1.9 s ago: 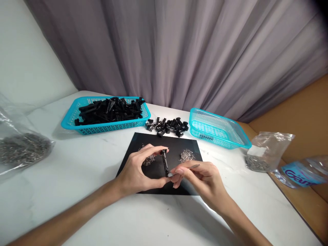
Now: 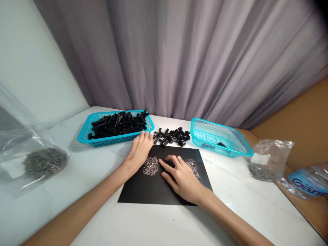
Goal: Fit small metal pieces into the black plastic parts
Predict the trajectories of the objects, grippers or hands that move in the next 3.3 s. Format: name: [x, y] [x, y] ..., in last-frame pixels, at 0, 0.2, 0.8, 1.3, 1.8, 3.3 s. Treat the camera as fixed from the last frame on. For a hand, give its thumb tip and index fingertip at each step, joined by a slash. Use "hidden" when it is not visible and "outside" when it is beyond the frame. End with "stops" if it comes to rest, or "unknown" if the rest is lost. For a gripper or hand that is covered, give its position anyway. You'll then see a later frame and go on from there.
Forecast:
black plastic part: [155, 136] [153, 138] [161, 160] [173, 168] [168, 166] [171, 170]
small metal pin: hidden hidden [177, 178] [181, 170] [179, 167] [176, 178]
left hand: [146, 142]/[152, 138] [151, 141]/[151, 142] [167, 161]/[167, 148] [168, 159]/[177, 154] [168, 163]/[177, 156] [172, 181]/[175, 156]
right hand: [164, 173]/[159, 160] [165, 171]/[162, 163] [179, 170]/[174, 171] [185, 169]/[181, 171] [181, 169]/[180, 166] [180, 178]/[178, 180]

